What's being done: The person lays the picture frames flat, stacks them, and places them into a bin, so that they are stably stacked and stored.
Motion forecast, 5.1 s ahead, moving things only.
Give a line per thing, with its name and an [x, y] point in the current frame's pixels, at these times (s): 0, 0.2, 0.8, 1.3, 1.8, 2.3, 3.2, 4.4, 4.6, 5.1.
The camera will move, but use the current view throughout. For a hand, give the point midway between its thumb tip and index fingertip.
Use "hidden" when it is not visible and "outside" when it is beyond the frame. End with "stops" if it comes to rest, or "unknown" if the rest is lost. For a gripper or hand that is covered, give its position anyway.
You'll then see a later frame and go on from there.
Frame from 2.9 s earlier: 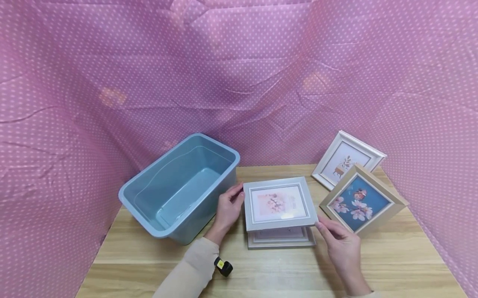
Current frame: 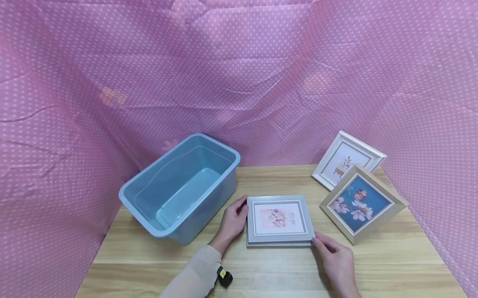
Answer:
left hand: [243, 199] [243, 199] [243, 193] [253, 190] [260, 188] [268, 188] [286, 190] [299, 190] stops
right hand: [310, 235] [310, 234] [322, 223] [338, 214] [350, 210] [363, 208] [391, 210] [397, 207] [394, 205] [401, 205]

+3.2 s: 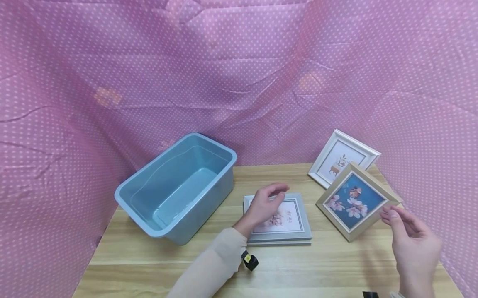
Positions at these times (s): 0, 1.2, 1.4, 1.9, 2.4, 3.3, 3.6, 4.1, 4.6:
tan picture frame with blue floral print: [356, 201] [357, 201] [356, 200] [360, 203] [361, 204] [345, 196] [338, 195] [328, 192] [319, 194]
left hand: [283, 189] [295, 189] [295, 189] [292, 190] [290, 190] [295, 193] [294, 194] [289, 191] [283, 189]
right hand: [385, 207] [391, 204] [388, 202] [394, 202] [401, 200] [385, 184] [378, 180] [366, 177] [355, 176]

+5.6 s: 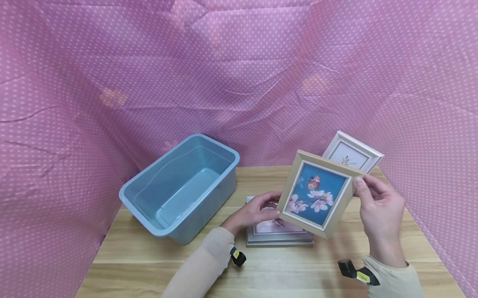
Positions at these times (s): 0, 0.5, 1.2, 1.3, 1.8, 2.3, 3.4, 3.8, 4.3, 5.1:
tan picture frame with blue floral print: [317, 194] [317, 194] [310, 192] [309, 192] [306, 193] [302, 192] [292, 194] [289, 196] [287, 198] [281, 202]
left hand: [280, 201] [277, 211] [272, 209] [271, 209] [265, 207] [258, 203] [244, 194] [242, 190] stops
right hand: [354, 176] [354, 176] [345, 172] [345, 172] [345, 174] [343, 178] [334, 196] [330, 205] [328, 212] [318, 220]

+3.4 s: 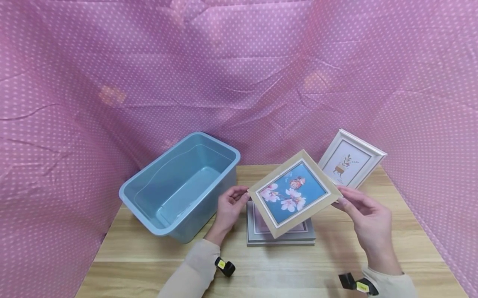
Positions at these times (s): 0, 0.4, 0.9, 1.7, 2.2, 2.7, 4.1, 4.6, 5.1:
tan picture frame with blue floral print: [293, 193] [290, 195] [288, 197] [282, 201] [281, 206] [278, 210] stops
right hand: [336, 195] [331, 204] [330, 211] [319, 219] [314, 225] [310, 230] [310, 234] [310, 232] [326, 215]

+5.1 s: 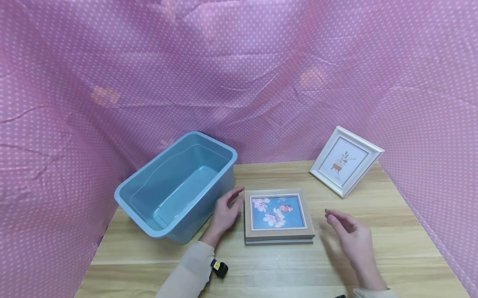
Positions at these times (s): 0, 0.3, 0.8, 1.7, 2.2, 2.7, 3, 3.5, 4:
left hand: [239, 192] [242, 187] [249, 182] [262, 178] [268, 179] stops
right hand: [324, 212] [335, 200] [346, 188] [363, 170] [371, 166] [368, 161] [367, 162] [367, 163] [374, 161]

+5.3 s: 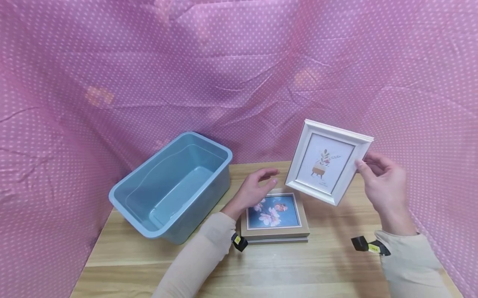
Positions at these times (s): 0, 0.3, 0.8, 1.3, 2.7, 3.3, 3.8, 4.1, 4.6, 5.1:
white picture frame with potted plant print: [326, 161] [320, 164] [313, 168] [306, 172] [301, 177] [301, 177] [297, 176] [295, 176] stops
left hand: [274, 175] [276, 174] [273, 174] [272, 175] [267, 185] [262, 202] [259, 202] [256, 202] [252, 202] [249, 200]
right hand: [356, 157] [349, 157] [341, 158] [335, 162] [328, 166] [328, 165] [326, 165] [326, 166] [325, 164] [329, 163]

